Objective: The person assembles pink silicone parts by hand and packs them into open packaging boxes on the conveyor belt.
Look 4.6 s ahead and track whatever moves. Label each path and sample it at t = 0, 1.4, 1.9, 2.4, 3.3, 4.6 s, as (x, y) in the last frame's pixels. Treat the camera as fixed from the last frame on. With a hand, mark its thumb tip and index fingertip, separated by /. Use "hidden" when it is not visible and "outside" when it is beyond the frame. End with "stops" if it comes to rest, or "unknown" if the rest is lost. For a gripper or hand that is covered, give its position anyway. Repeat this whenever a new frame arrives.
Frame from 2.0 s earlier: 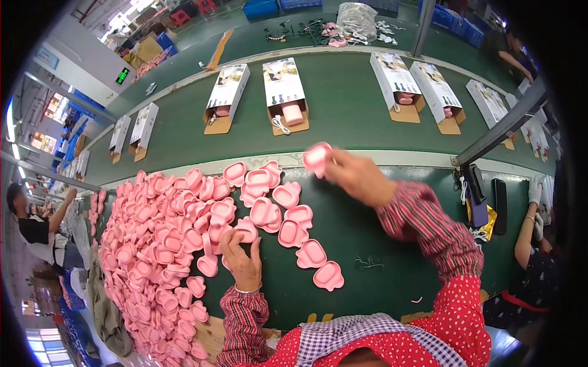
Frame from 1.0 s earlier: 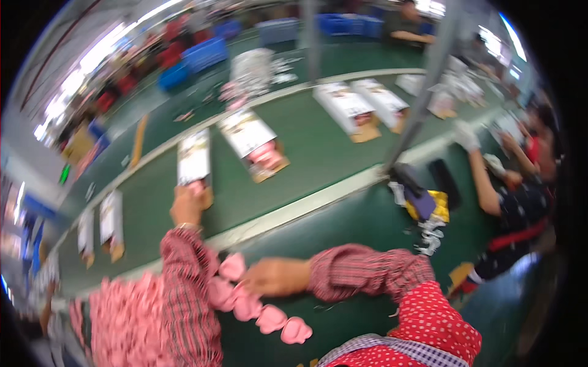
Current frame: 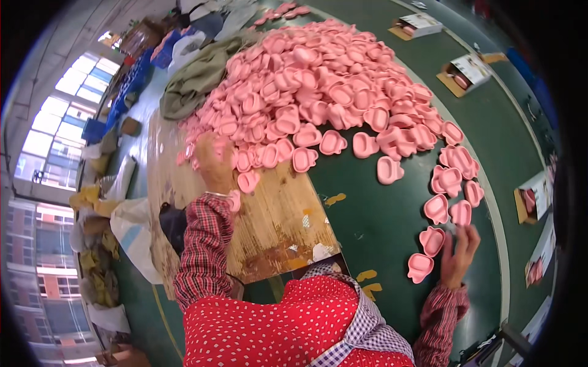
pink silicone part: (420, 267) (454, 273) (460, 277) (528, 213) (540, 244) hidden
left hand: (231, 144)/(216, 135) (257, 127)/(243, 125) (291, 133)/(277, 128) (349, 149)/(344, 128) (399, 170)/(420, 160) (416, 168)/(424, 166)
right hand: (451, 234)/(460, 225) (439, 284)/(450, 271) (450, 292)/(456, 293) (521, 219)/(525, 221) (537, 239)/(541, 238) (500, 220)/(506, 215)

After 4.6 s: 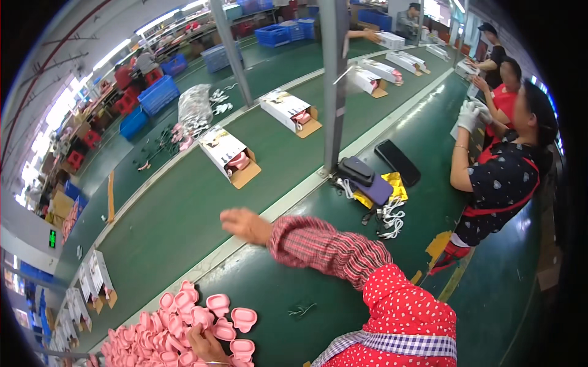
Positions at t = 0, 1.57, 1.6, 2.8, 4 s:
pink silicone part: hidden hidden hidden (169, 255) (177, 203)
pink silicone part: (243, 318) (243, 318) (243, 318) (242, 293) (168, 213)
left hand: (204, 332)/(200, 327) (204, 325)/(201, 321) (204, 325)/(200, 321) (192, 239)/(186, 241) (198, 310)/(194, 310)
right hand: (230, 229)/(223, 224) (260, 346)/(236, 332) (260, 343)/(234, 327) (255, 298)/(255, 293) (172, 220)/(170, 211)

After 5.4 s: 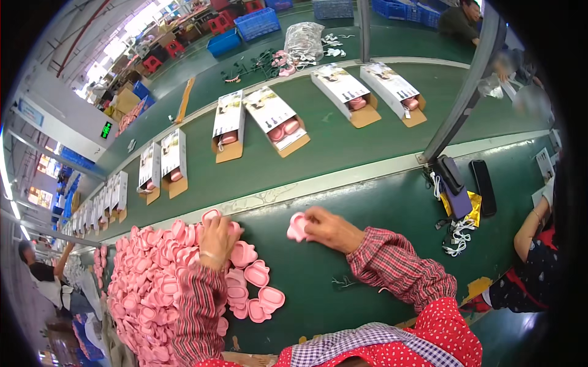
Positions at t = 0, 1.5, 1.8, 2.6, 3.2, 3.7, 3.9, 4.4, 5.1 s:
pink silicone part: (298, 227) (211, 144) (211, 144) (211, 144) (211, 144) (211, 144) (211, 144) hidden hidden
pink silicone part: (212, 217) (163, 205) (165, 176) (149, 184) stops
pink silicone part: hidden hidden (175, 264) (142, 202) (135, 188) stops
pink silicone part: hidden (187, 237) (187, 237) (156, 242) (117, 220) (118, 206) (117, 201) stops
pink silicone part: hidden (247, 271) (247, 271) (247, 271) (247, 271) (122, 276) (122, 273) (106, 251) (106, 203)
left hand: (238, 228)/(229, 218) (183, 210)/(178, 198) (180, 174)/(178, 169) (168, 250)/(164, 246) (127, 222)/(124, 220) (116, 207)/(113, 206) (126, 233)/(120, 225) (123, 253)/(121, 245) (116, 252)/(115, 248)
right hand: (308, 233)/(305, 226) (202, 274)/(197, 266) (195, 272)/(188, 258) (155, 203)/(155, 200) (149, 259)/(146, 254) (130, 286)/(126, 281) (135, 280)/(134, 276) (121, 256)/(118, 251) (115, 204)/(114, 199)

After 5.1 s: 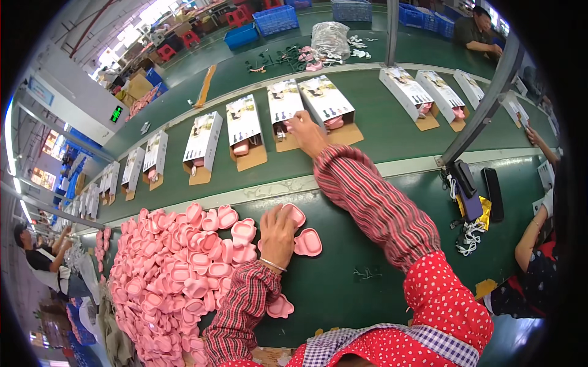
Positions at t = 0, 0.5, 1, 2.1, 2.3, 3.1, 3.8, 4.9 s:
pink silicone part: (289, 125) (278, 126) (278, 126) (278, 126) (278, 126) (278, 126) hidden hidden
pink silicone part: (293, 216) (238, 146) (234, 140) (221, 141) (221, 141) (221, 141) hidden hidden
pink silicone part: (308, 243) (264, 265) (239, 267) (184, 164) (184, 164) (184, 164) hidden hidden
pink silicone part: hidden hidden hidden (130, 247) (120, 240) (131, 176) stops
pink silicone part: hidden hidden hidden (162, 258) (157, 257) (144, 253) (131, 256) (148, 173)
left hand: (289, 227)/(288, 217) (247, 152)/(243, 150) (240, 142)/(237, 137) (154, 253)/(149, 251) (144, 240)/(140, 237) (152, 170)/(149, 166) (134, 305)/(113, 282) (146, 277)/(141, 273)
right hand: (288, 136)/(286, 128) (273, 280)/(268, 269) (248, 279)/(242, 273) (165, 240)/(162, 233) (160, 270)/(154, 262) (160, 263)/(155, 258) (152, 262)/(145, 258) (163, 176)/(162, 172)

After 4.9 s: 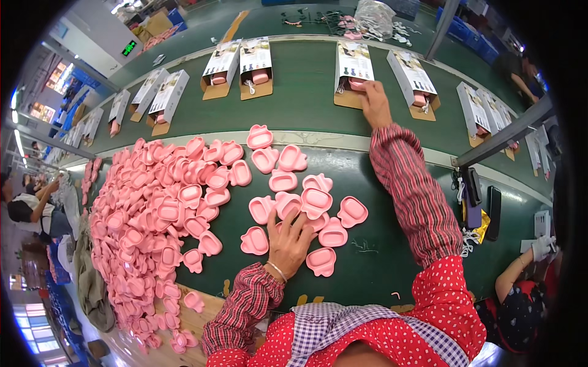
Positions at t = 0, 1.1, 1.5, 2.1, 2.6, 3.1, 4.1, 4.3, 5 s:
pink silicone part: (357, 84) (458, 101) (458, 101) (458, 101) (458, 101) hidden hidden hidden hidden
pink silicone part: hidden (325, 124) (345, 72) (372, 73) (372, 73) (372, 73) hidden hidden hidden
pink silicone part: (352, 211) (380, 201) (379, 206) (332, 99) (415, 33) stops
pink silicone part: hidden hidden hidden (305, 207) (253, 197) (202, 173) (292, 51) stops
pink silicone part: (333, 233) (333, 233) (333, 233) (333, 233) (333, 233) (221, 230) (215, 225) (249, 162) (300, 55)
left hand: (313, 234)/(310, 228) (301, 138)/(313, 126) (339, 83)/(342, 73) (294, 220)/(295, 197) (259, 229)/(267, 212) (226, 189)/(226, 179) (188, 188)/(184, 176) (184, 214)/(179, 199) (155, 214)/(148, 205)
right hand: (361, 97)/(361, 91) (358, 217)/(363, 212) (359, 224)/(366, 219) (327, 113)/(335, 110) (300, 113)/(299, 102) (231, 260)/(230, 250) (205, 258)/(199, 247) (216, 190)/(209, 176) (230, 66)/(229, 61)

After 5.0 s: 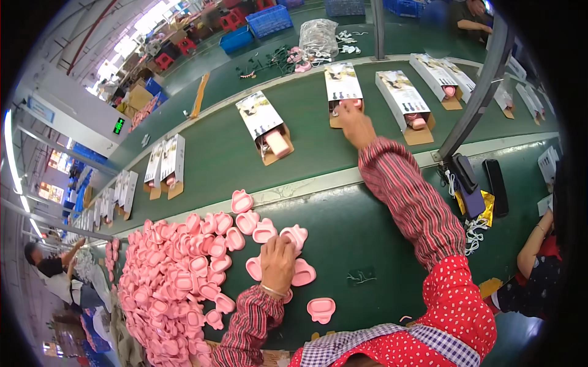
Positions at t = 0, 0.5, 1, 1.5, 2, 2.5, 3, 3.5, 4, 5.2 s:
pink silicone part: (354, 105) (367, 98) (367, 98) (367, 98) (367, 98) hidden hidden hidden hidden hidden
pink silicone part: (293, 238) (266, 143) (389, 108) (389, 108) (389, 108) (389, 108) hidden hidden hidden hidden
pink silicone part: hidden hidden hidden hidden (216, 258) (240, 203) (207, 139) (154, 170) stops
pink silicone part: hidden hidden hidden hidden (339, 267) (312, 257) (236, 270) (158, 188) (122, 182) (122, 182)
pink silicone part: hidden hidden hidden hidden hidden hidden hidden (211, 230) (195, 234) (151, 180)
pink silicone part: hidden hidden hidden (220, 196) (220, 196) (220, 196) (220, 196) (220, 196) (220, 196) (149, 221)
pink silicone part: hidden hidden hidden hidden (304, 212) (304, 212) (304, 212) (304, 212) (304, 212) (250, 225)
left hand: (298, 251)/(292, 243) (275, 143)/(269, 140) (249, 181)/(237, 169) (248, 254)/(234, 232) (278, 237)/(275, 229) (286, 188)/(281, 186) (239, 133)/(233, 128) (207, 249)/(200, 242) (204, 242)/(200, 240) (150, 238)/(142, 233)
right hand: (342, 123)/(338, 118) (291, 267)/(288, 261) (263, 349)/(253, 333) (296, 287)/(285, 268) (371, 215)/(372, 209) (362, 229)/(365, 222) (335, 233)/(335, 228) (228, 164)/(231, 158) (253, 200)/(250, 187) (206, 263)/(202, 256)

